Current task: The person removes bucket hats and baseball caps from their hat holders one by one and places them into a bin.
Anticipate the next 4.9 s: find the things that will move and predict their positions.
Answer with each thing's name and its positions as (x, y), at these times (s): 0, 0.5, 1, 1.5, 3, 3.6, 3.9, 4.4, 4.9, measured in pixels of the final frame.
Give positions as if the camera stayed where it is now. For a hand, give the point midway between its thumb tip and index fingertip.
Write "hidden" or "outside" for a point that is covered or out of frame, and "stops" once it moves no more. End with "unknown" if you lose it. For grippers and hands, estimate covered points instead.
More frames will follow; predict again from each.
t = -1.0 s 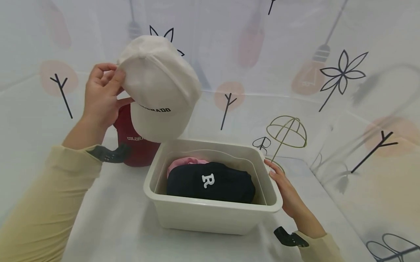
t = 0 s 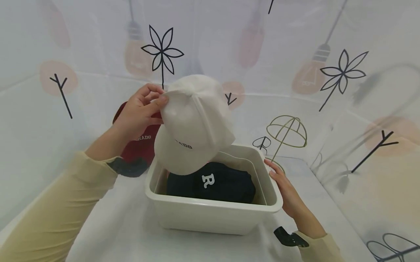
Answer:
white Colorado baseball cap: (194, 122) (205, 146) (208, 165) (214, 168) (226, 184) (229, 188) (230, 189) (226, 186) (221, 184)
left hand: (172, 96) (191, 115) (201, 137) (209, 139) (239, 178) (237, 191) (237, 190) (236, 186) (227, 172)

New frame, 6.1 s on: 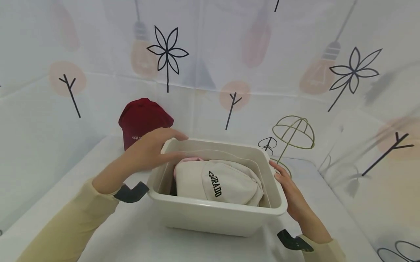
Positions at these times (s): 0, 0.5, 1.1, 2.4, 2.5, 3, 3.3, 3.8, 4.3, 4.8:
left hand: (190, 148) (158, 143) (142, 139) (141, 127) (140, 126) (141, 123) (142, 123) (140, 121) (138, 116) (138, 112)

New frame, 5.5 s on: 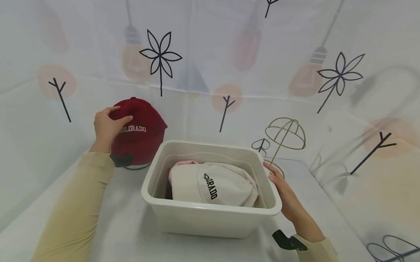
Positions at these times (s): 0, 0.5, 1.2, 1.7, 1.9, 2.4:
dark red Colorado baseball cap: (136, 130) (141, 134) (138, 134) (137, 125) (142, 113) (145, 97)
left hand: (128, 111) (127, 123) (121, 121) (122, 101) (122, 92) (121, 71)

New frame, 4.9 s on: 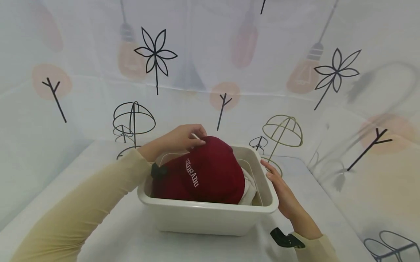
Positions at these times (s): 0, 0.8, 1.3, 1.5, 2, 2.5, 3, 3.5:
dark red Colorado baseball cap: (205, 173) (207, 177) (211, 181) (212, 182) (214, 186) (211, 182) stops
left hand: (211, 142) (219, 166) (219, 186) (219, 188) (221, 193) (221, 188) (217, 166) (202, 154)

